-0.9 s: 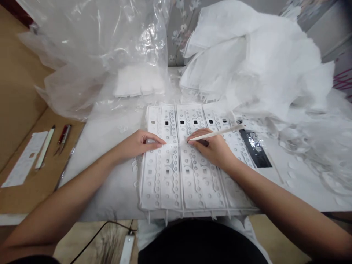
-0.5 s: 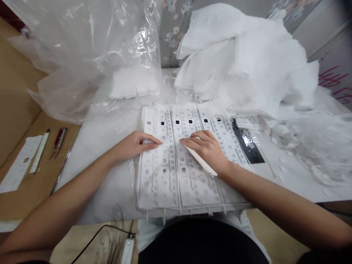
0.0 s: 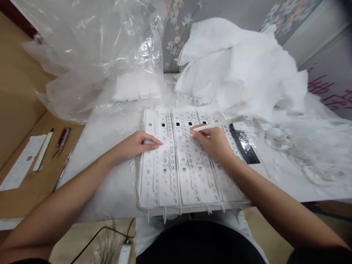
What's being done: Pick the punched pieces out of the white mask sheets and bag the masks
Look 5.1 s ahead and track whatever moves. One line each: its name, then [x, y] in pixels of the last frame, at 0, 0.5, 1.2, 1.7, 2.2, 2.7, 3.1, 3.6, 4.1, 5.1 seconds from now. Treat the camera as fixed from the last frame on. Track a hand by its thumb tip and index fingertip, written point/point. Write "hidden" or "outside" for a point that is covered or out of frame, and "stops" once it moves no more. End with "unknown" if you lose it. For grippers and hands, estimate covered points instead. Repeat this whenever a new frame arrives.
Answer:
white plastic pick tool: [209, 127] [228, 131] [227, 131] [215, 160] [216, 148] [214, 136] [244, 122] [242, 123] [220, 125] [217, 155]
left hand: [160, 147]/[161, 146] [158, 147]/[160, 145] [159, 147]/[160, 145] [160, 147]/[161, 146] [161, 147]/[161, 146] [160, 148]/[160, 147] [159, 148]/[161, 146] [159, 125]/[155, 123] [207, 149]/[202, 124] [203, 148]/[198, 119]
right hand: [195, 132]/[192, 136] [202, 139]/[200, 140] [203, 138]/[200, 142] [203, 145]/[193, 143] [205, 144]/[196, 137] [205, 135]/[198, 135] [218, 128]/[215, 136] [216, 133]/[214, 137] [203, 137]/[202, 140] [200, 143]/[194, 142]

